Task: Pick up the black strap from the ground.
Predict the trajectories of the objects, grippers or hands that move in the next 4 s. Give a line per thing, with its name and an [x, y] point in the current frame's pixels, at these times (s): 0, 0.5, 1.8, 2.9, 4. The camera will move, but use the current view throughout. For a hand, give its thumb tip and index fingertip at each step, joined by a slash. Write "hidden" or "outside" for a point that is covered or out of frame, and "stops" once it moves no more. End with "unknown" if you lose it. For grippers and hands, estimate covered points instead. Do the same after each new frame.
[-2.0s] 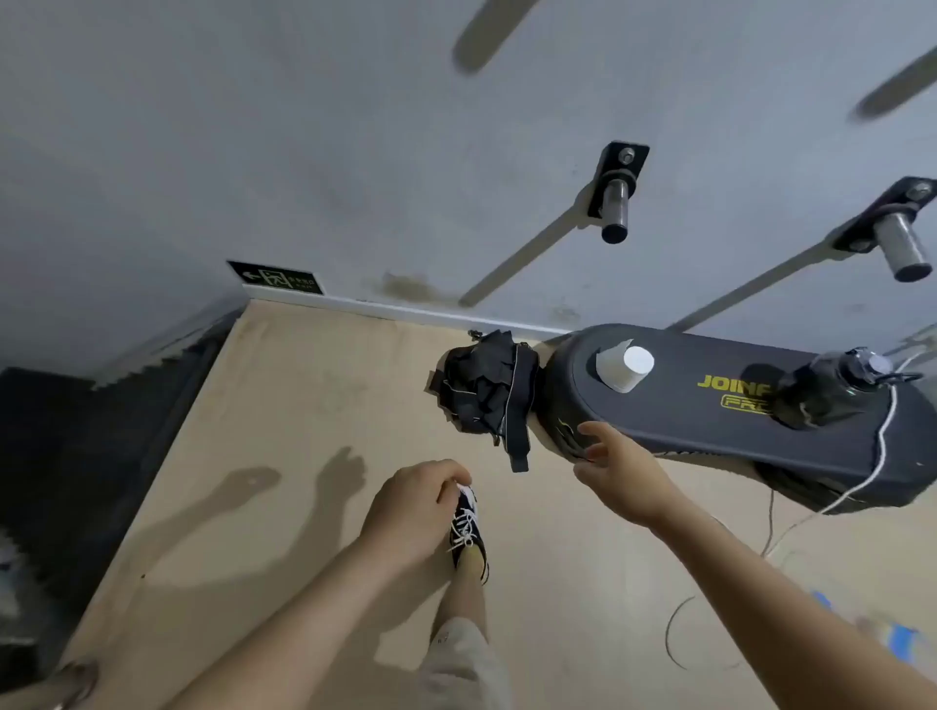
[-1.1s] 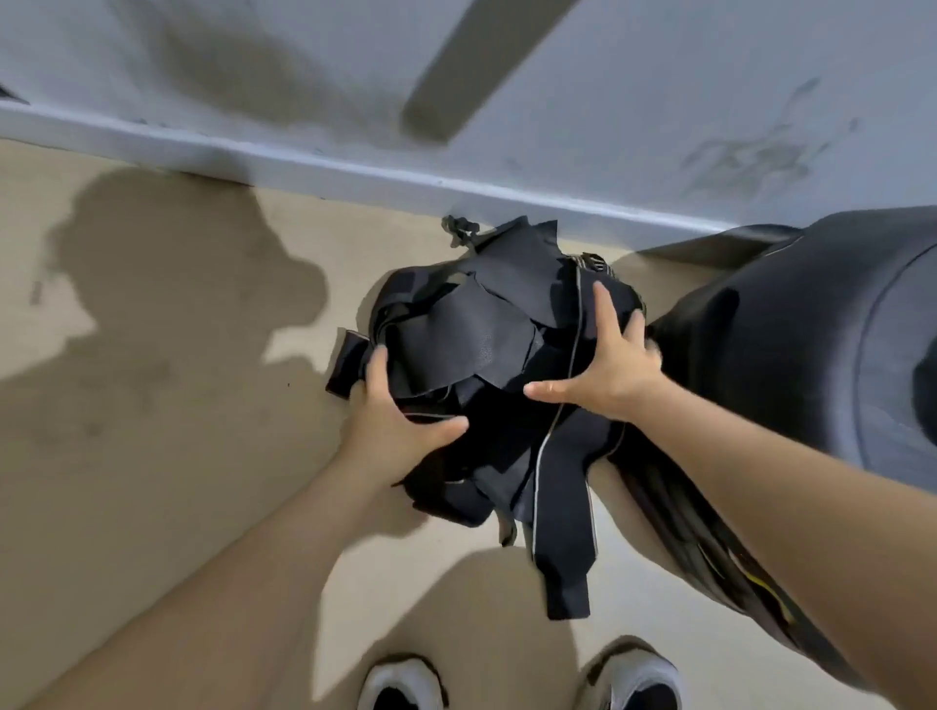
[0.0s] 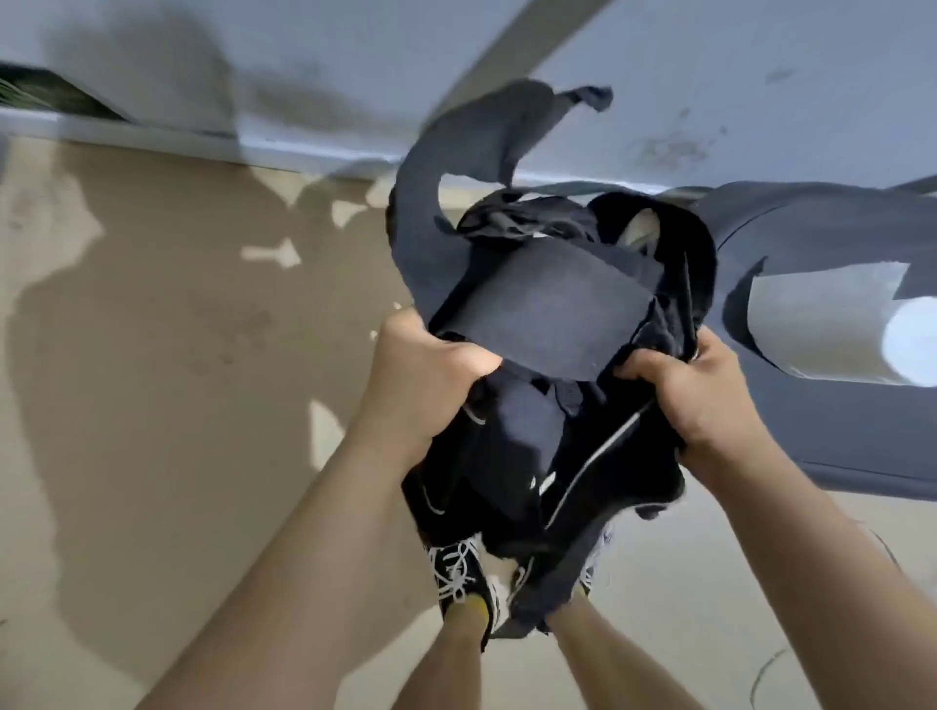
bundle of black straps: [549, 366] [611, 446] [571, 390] hidden [698, 603]
left hand: [496, 358]/[461, 359] [651, 475]/[619, 475] [519, 502]/[514, 423] unknown
right hand: [616, 367]/[623, 336] [609, 479]/[619, 405] [613, 405]/[621, 385] unknown

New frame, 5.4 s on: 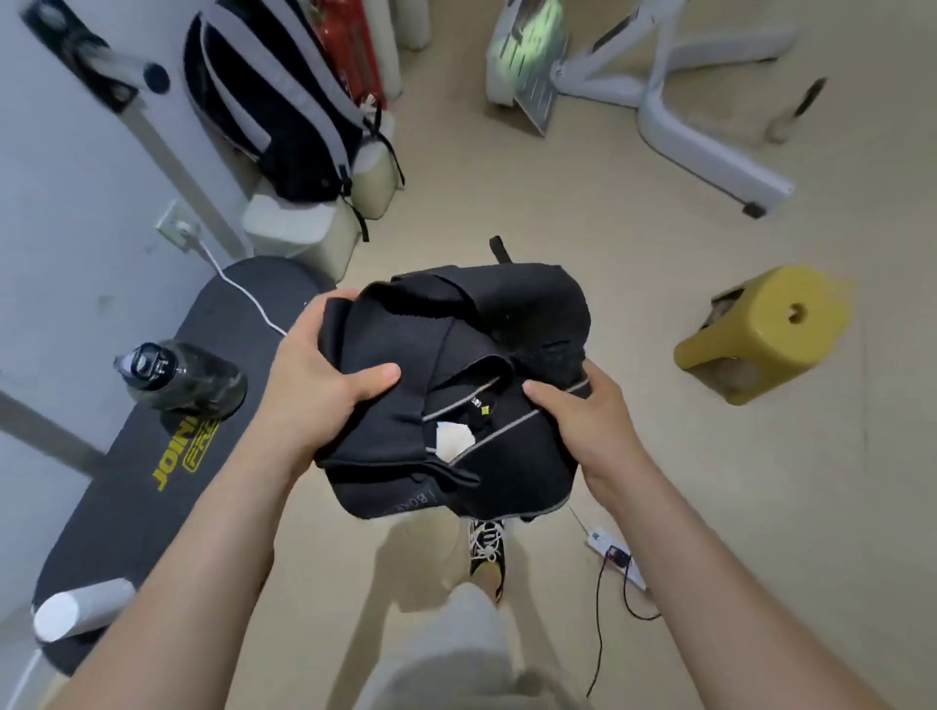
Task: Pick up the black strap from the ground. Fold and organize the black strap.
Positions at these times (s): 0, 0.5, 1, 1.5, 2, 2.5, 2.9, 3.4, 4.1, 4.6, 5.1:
bundle of black straps: [454, 388] [647, 81] outside [663, 15] [614, 119] [579, 241] [583, 252] [654, 237] [578, 257] [579, 269] [583, 277]
black wrist strap with yellow lettering: hidden hidden hidden hidden hidden hidden [566, 223] [566, 223] [568, 225] [581, 238] [601, 219]
black wrist strap with yellow lettering: hidden hidden hidden hidden hidden hidden [520, 259] [520, 259] [520, 259] [535, 272] [550, 291]
left hand: [402, 369]/[374, 296] [591, 36]/outside outside [622, 12]/[622, 11] [603, 154]/[587, 146] [572, 268]/[577, 265] [560, 273]/[559, 269] [643, 250]/[638, 251] [565, 262]/[555, 259] [556, 269]/[551, 274] [564, 276]/[574, 279]
right hand: [528, 382]/[533, 359] [752, 37]/[754, 17] outside outside [642, 97]/[622, 72] [596, 217]/[568, 200] [596, 246]/[585, 253] [648, 229]/[635, 231] [584, 236]/[562, 206] [582, 241]/[586, 247] [596, 211]/[596, 213]

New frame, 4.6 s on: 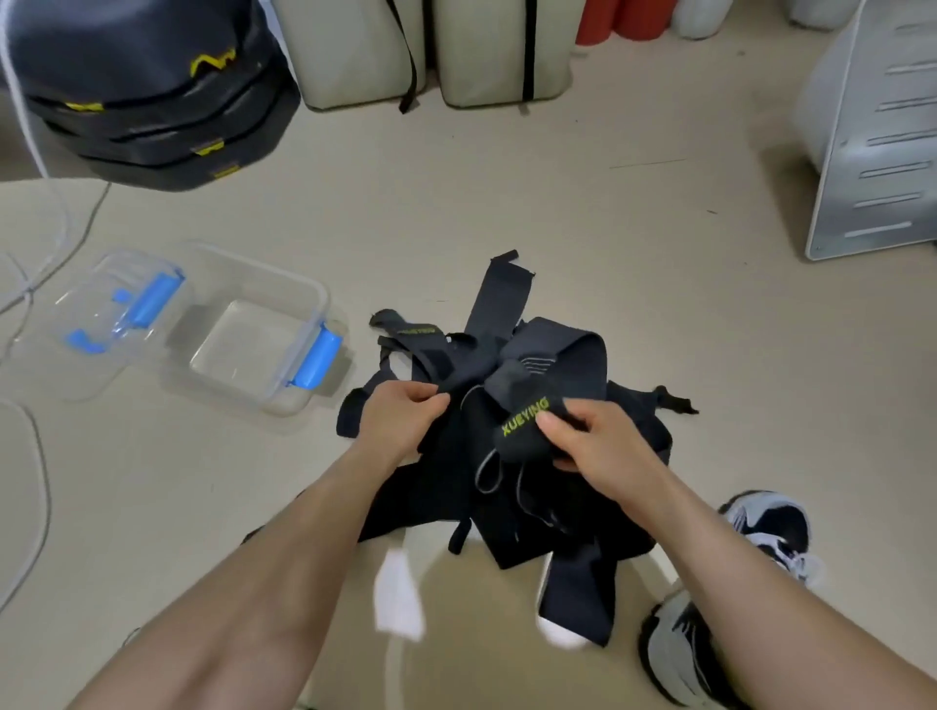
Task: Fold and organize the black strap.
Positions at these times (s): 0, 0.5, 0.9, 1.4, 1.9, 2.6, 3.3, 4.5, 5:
bundle of black straps: [505, 461] [519, 492] [548, 559] hidden hidden hidden hidden hidden hidden
black wrist strap with yellow lettering: [534, 403] [551, 396] [569, 375] [704, 528] [543, 524] [422, 381] hidden hidden hidden
black wrist strap with yellow lettering: [425, 354] [397, 412] [396, 263] outside outside outside hidden hidden hidden
left hand: [451, 397]/[445, 396] [456, 428]/[459, 457] [395, 270]/[390, 303] unknown
right hand: [535, 414]/[527, 434] [581, 369]/[552, 363] [598, 294]/[542, 249] unknown

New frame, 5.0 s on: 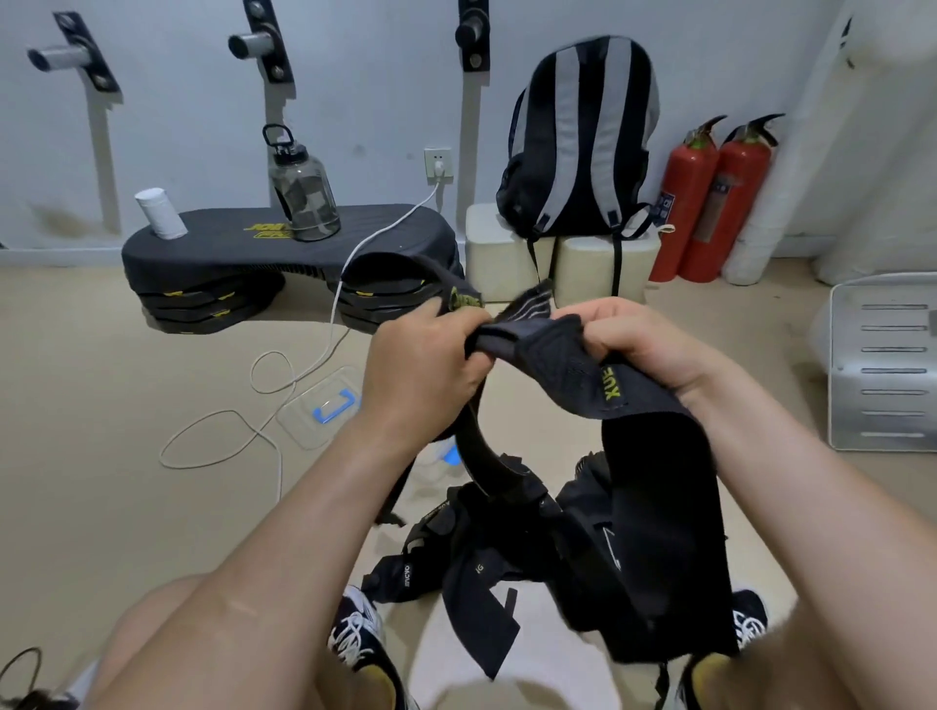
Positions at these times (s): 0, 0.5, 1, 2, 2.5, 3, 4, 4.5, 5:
black wrist strap with yellow lettering: [644, 432] [639, 395] [602, 402] [579, 427] [572, 431] [574, 449] [600, 396] [593, 399] [618, 388]
black wrist strap with yellow lettering: [461, 395] [472, 402] [518, 384] [508, 394] [508, 377] [487, 388] [517, 394] [496, 415] [542, 456]
left hand: [476, 342]/[479, 326] [502, 356]/[476, 306] [514, 329]/[550, 298] [538, 310]/[545, 320] [526, 345]/[506, 262] [464, 316]/[437, 294] [535, 363]/[534, 342] [490, 332]/[504, 309] [568, 363]/[577, 370]
right hand: [591, 368]/[558, 361] [625, 333]/[617, 332] [620, 368]/[586, 325] [561, 372]/[556, 382] [555, 347]/[531, 355] [534, 405]/[540, 414] [579, 318]/[560, 324] [594, 314]/[586, 310] [596, 289]/[575, 297]

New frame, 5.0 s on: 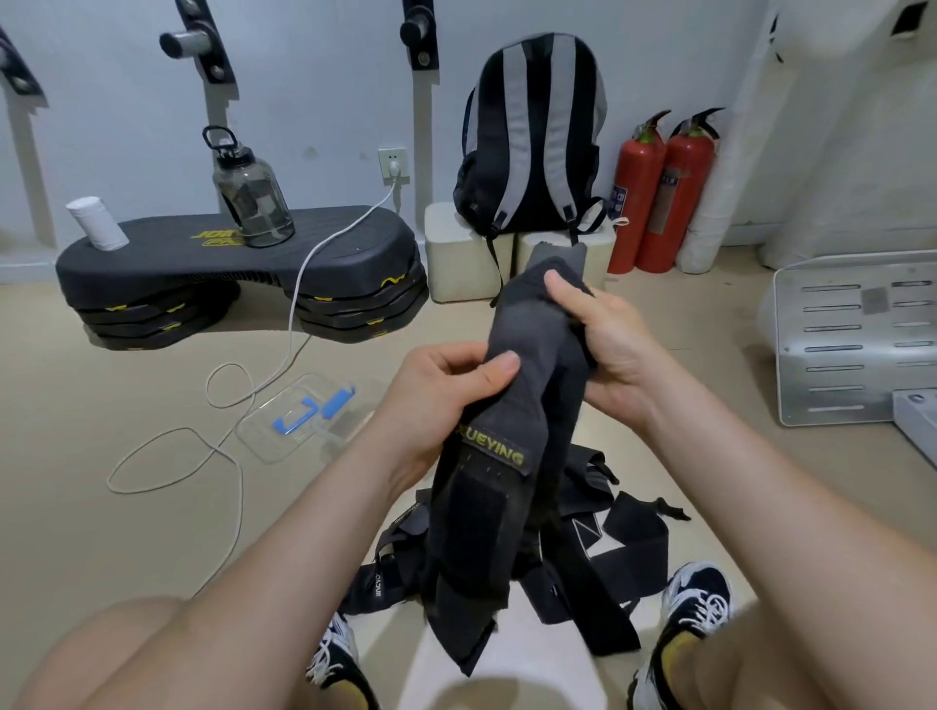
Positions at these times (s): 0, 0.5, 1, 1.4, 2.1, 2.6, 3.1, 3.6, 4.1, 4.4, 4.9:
black wrist strap with yellow lettering: [564, 381] [520, 377] [520, 381] [514, 377] [514, 380] [521, 392] [495, 379] [458, 339] [423, 307] [470, 351] [531, 379]
black wrist strap with yellow lettering: [490, 454] [481, 420] [468, 431] [488, 428] [484, 438] [510, 443] [502, 440] [504, 425] [480, 394] [495, 401] [532, 415]
left hand: [509, 358]/[520, 365] [477, 327]/[489, 330] [488, 343]/[501, 347] [485, 338]/[490, 338] [491, 341]/[477, 347] [501, 350]/[500, 364] [467, 297]/[482, 311] [459, 303]/[414, 259] [432, 293]/[358, 240] [457, 306]/[401, 229] [502, 313]/[524, 354]
right hand: [537, 283]/[517, 291] [497, 341]/[505, 291] [538, 311]/[556, 271] [530, 312]/[556, 238] [503, 323]/[541, 252] [515, 337]/[533, 237] [495, 301]/[518, 269] [477, 323]/[467, 351] [433, 397]/[464, 318] [482, 408]/[456, 373] [522, 321]/[508, 316]

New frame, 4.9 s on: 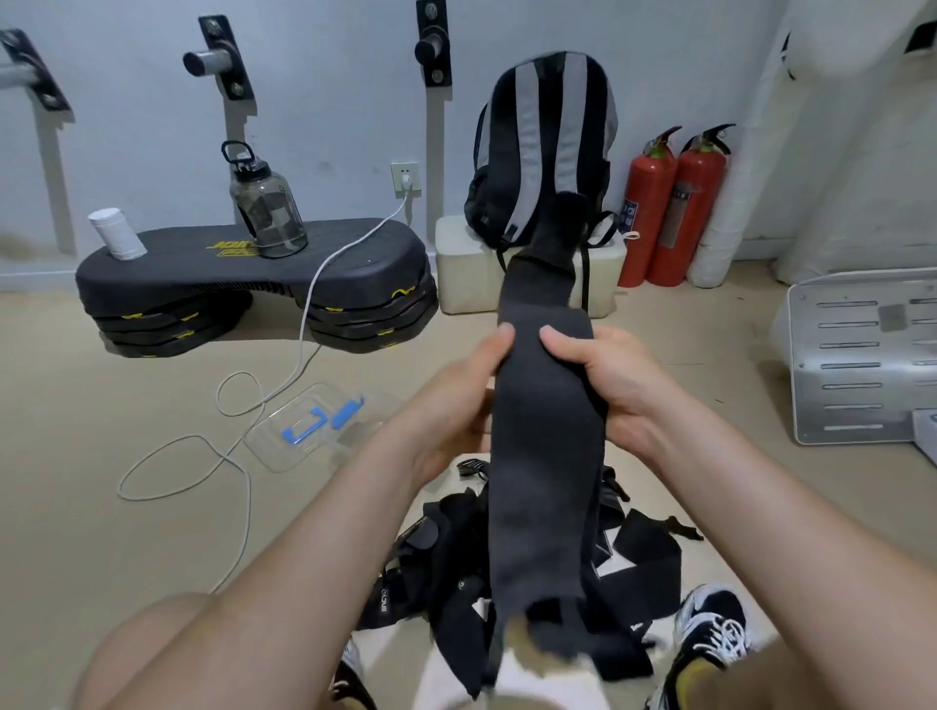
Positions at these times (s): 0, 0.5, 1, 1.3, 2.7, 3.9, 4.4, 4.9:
black wrist strap with yellow lettering: [545, 395] [537, 397] [493, 377] [529, 402] [500, 400] [514, 408] [534, 390] [538, 393]
black wrist strap with yellow lettering: [545, 432] [541, 427] [508, 399] [529, 416] [500, 410] [510, 422] [526, 405] [531, 411]
left hand: [515, 329]/[537, 370] [523, 369]/[521, 345] [450, 323]/[463, 313] [533, 382]/[544, 376] [492, 366]/[495, 333] [520, 349]/[525, 339] [509, 433]/[520, 373] [478, 495]/[522, 457]
right hand: [536, 336]/[521, 332] [527, 336]/[513, 337] [505, 357]/[495, 354] [530, 333]/[527, 341] [534, 364]/[510, 329] [534, 349]/[510, 339] [580, 321]/[567, 295] [566, 343]/[564, 292]

